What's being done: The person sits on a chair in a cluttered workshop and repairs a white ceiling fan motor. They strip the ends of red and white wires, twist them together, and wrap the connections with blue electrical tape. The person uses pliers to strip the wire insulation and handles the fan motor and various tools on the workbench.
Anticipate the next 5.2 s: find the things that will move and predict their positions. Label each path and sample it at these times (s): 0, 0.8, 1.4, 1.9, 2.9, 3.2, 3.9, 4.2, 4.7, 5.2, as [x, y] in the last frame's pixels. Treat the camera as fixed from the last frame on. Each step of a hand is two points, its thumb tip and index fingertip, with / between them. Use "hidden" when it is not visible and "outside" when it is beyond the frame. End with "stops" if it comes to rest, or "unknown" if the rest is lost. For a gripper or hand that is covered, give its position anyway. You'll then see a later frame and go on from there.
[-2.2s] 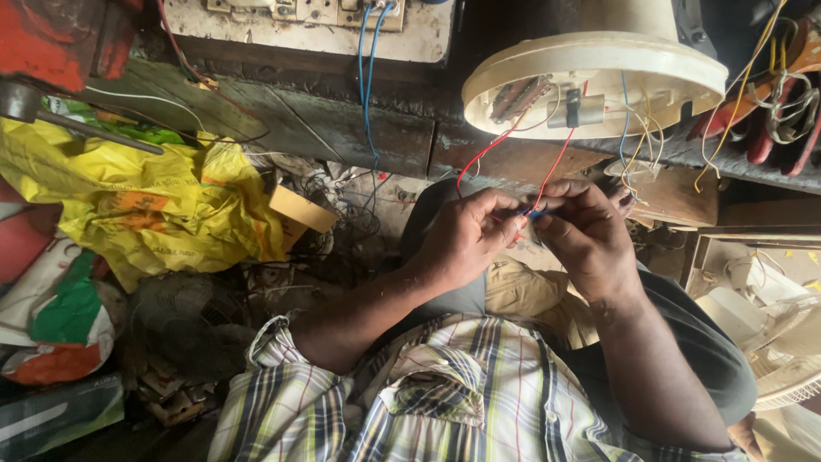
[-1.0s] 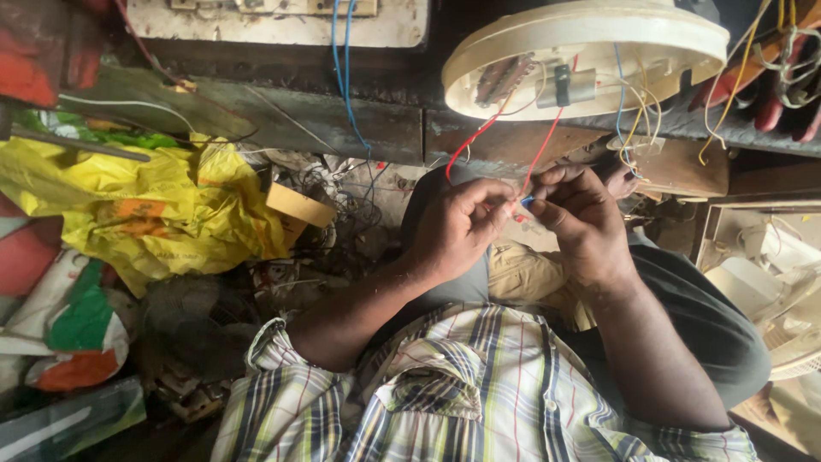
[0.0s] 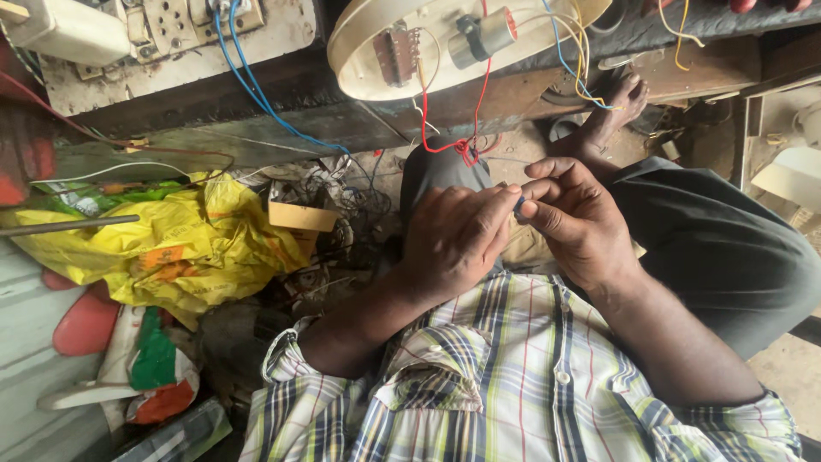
strip of blue electrical tape: [520, 205] hidden hidden hidden [521, 221] [529, 205] [539, 194] [526, 200] [531, 195] [502, 157]
joined red wires: [462, 146] [462, 146] [462, 146] [462, 146] [462, 146] [462, 146] [462, 146] [417, 106] [468, 142] [446, 166]
left hand: [508, 214]/[513, 185] [518, 206]/[526, 176] [516, 213]/[523, 184] [510, 219]/[516, 187] [501, 219]/[498, 185] [522, 237]/[507, 204] [498, 189]/[473, 137] [476, 135]/[441, 86] [461, 152]/[467, 135] [456, 183]/[456, 152]
right hand: [532, 209]/[533, 174] [531, 196]/[548, 165] [525, 204]/[540, 178] [524, 209]/[534, 190] [545, 229]/[543, 185] [550, 218]/[558, 162] [555, 204]/[559, 157] [543, 208]/[547, 170] [544, 203]/[549, 160] [515, 167]/[529, 117]

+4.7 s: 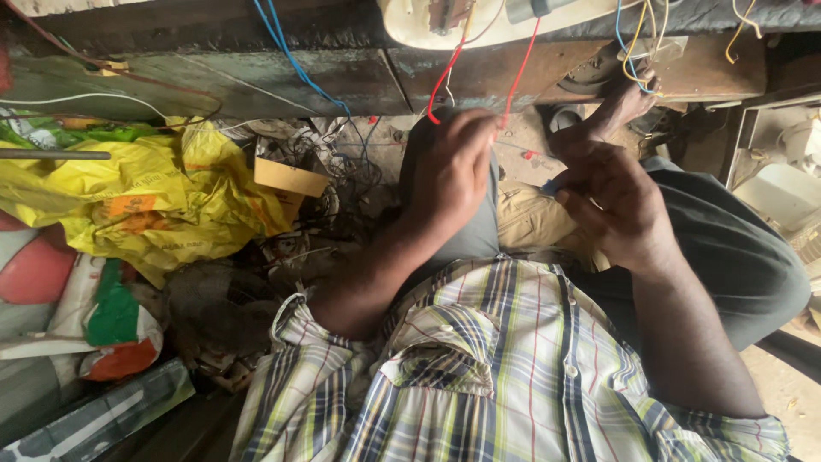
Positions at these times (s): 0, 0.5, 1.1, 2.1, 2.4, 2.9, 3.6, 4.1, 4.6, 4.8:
strip of blue electrical tape: [552, 187] [527, 146] [510, 159] [507, 158] [509, 159] [480, 123] [500, 177] [498, 163] [501, 182] [510, 169]
joined red wires: [500, 123] [482, 143] [506, 158] [503, 136] [507, 134] [433, 99] [431, 105] stops
left hand: [489, 135]/[498, 117] [481, 165]/[486, 133] [492, 182]/[492, 171] [489, 165]/[486, 147] [498, 176]/[493, 147] [496, 161]/[494, 154] [490, 176]/[480, 155] [486, 168]/[479, 163] [484, 167]/[482, 157] [486, 167]/[486, 159]
right hand: [564, 197]/[575, 153] [540, 157]/[559, 108] [522, 165]/[538, 109] [523, 170]/[533, 107] [522, 166]/[540, 106] [510, 152]/[517, 121] [513, 174]/[506, 157] [508, 152]/[493, 132] [509, 173]/[495, 169] [518, 156]/[514, 150]

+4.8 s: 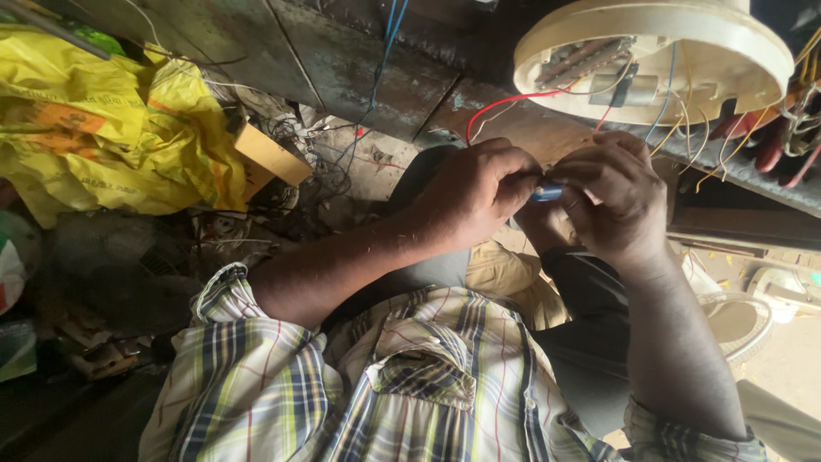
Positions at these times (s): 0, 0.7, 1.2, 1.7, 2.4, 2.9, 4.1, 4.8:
strip of blue electrical tape: [548, 193] [534, 146] [545, 173] [549, 222] [546, 146] [543, 186] hidden [563, 203]
joined red wires: [490, 108] [508, 127] [498, 106] [496, 108] [510, 129] [494, 103] [504, 126] [496, 112]
left hand: [531, 185]/[529, 179] [539, 205]/[558, 178] [539, 184]/[535, 174] [536, 195]/[541, 185] [534, 198]/[551, 172] [542, 178]/[535, 171] [528, 192]/[532, 175] [534, 203]/[526, 192]
right hand: [555, 182]/[561, 175] [546, 150]/[552, 137] [571, 174]/[574, 144] [552, 200]/[552, 193] [549, 151]/[557, 131] [555, 170]/[548, 151] [557, 160]/[561, 125] [558, 192]/[569, 182]

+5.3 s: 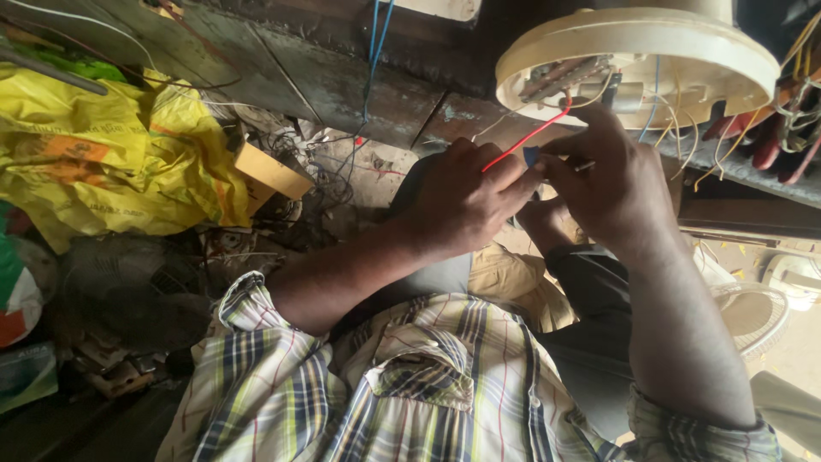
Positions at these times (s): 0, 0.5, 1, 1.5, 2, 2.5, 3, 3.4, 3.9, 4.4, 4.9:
strip of blue electrical tape: [531, 157] [534, 208] [544, 161] [536, 182] [537, 199] [546, 164] hidden hidden hidden hidden hidden
joined red wires: [516, 146] [484, 114] [506, 145] [479, 115] [476, 122] [510, 152] [499, 139] [481, 128] [501, 141] [525, 162] [494, 128]
left hand: [519, 199]/[534, 172] [536, 190]/[536, 182] [518, 197]/[526, 179] [530, 189]/[526, 179] [522, 206]/[525, 189] [521, 205]/[532, 177] [525, 199]/[530, 175] [525, 201]/[533, 190] [533, 210]/[529, 191] [529, 213]/[546, 186] [536, 210]/[535, 198]
right hand: [550, 161]/[561, 127] [542, 205]/[542, 192] [547, 172]/[572, 137] [556, 185]/[553, 168] [549, 197]/[553, 194] [553, 176]/[572, 156] [556, 167]/[568, 154] [533, 204]/[531, 194] [551, 199]/[572, 183] [556, 185]/[559, 165] [541, 202]/[546, 190]

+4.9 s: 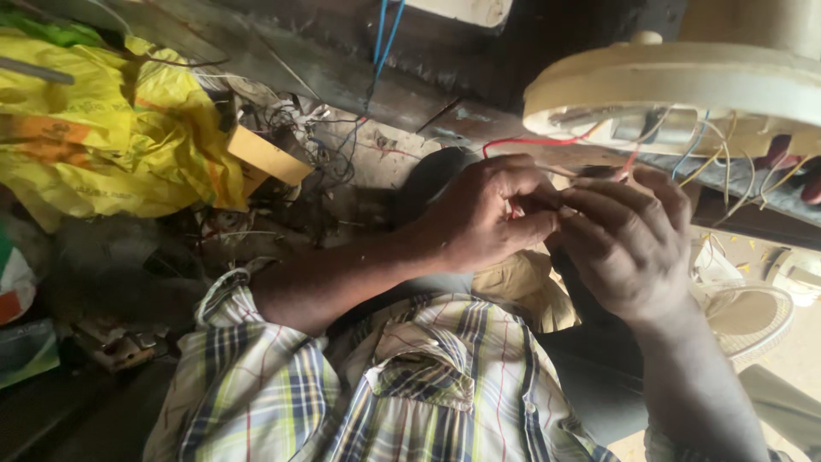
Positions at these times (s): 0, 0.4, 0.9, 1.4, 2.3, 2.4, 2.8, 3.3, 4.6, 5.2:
joined red wires: [511, 141] [501, 180] [530, 142] [559, 191] [669, 186] stops
long white wire: [507, 131] [507, 131] [507, 131] [507, 131] [507, 131] [507, 131] [507, 131] [585, 151] [674, 250] [673, 269]
left hand: [554, 228]/[553, 215] [533, 246]/[544, 205] [548, 193]/[557, 167] [545, 190]/[556, 164] [509, 176]/[514, 160] [507, 173]/[511, 157] [557, 145]/[560, 120] [590, 140]/[590, 118] [664, 235]/[673, 226] [659, 232]/[662, 223]
right hand: [560, 221]/[567, 211] [567, 245]/[554, 228] [564, 185]/[576, 165] [596, 328]/[608, 291] [619, 298]/[629, 257] [618, 297]/[627, 262] [600, 286]/[608, 260] [598, 291]/[607, 257] [751, 301]/[740, 296] [771, 328]/[770, 321]

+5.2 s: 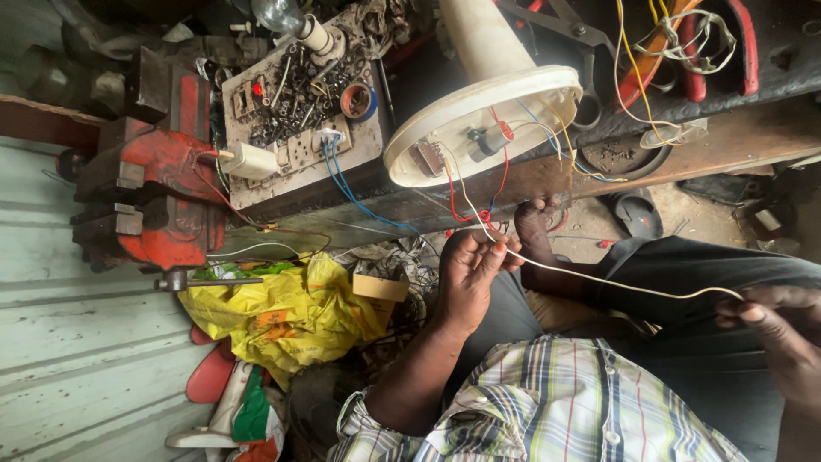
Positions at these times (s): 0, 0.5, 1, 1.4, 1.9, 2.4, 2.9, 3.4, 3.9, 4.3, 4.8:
long white wire: [564, 272] [546, 291] [538, 301] [535, 301] [536, 260] [521, 283] [525, 284] [487, 222] [490, 211] [492, 213] [553, 282]
thin yellow wire: [570, 149] [570, 149] [570, 149] [570, 149] [570, 149] [570, 149] [570, 149] [562, 199] [563, 186] [562, 202] [572, 193]
thin light blue wire: [549, 135] [549, 135] [549, 135] [549, 135] [549, 135] [549, 135] [549, 135] [544, 180] [546, 177] [548, 166] [558, 168]
left hand: [498, 247]/[504, 241] [492, 249]/[495, 244] [494, 254]/[497, 248] [496, 258]/[497, 252] [490, 258]/[481, 243] [589, 331]/[592, 300] [559, 273]/[563, 262] [572, 211]/[567, 214] [570, 209]/[568, 221] [566, 213]/[569, 222] [589, 245]/[591, 224]
right hand: [752, 309]/[749, 303] [697, 304]/[689, 292] [667, 310]/[661, 296] [657, 305]/[655, 292] [672, 302]/[673, 291] [635, 328]/[637, 323] [645, 204]/[638, 190] [600, 230]/[596, 242] [593, 246]/[598, 243] [596, 255]/[602, 252] [619, 259]/[622, 244]

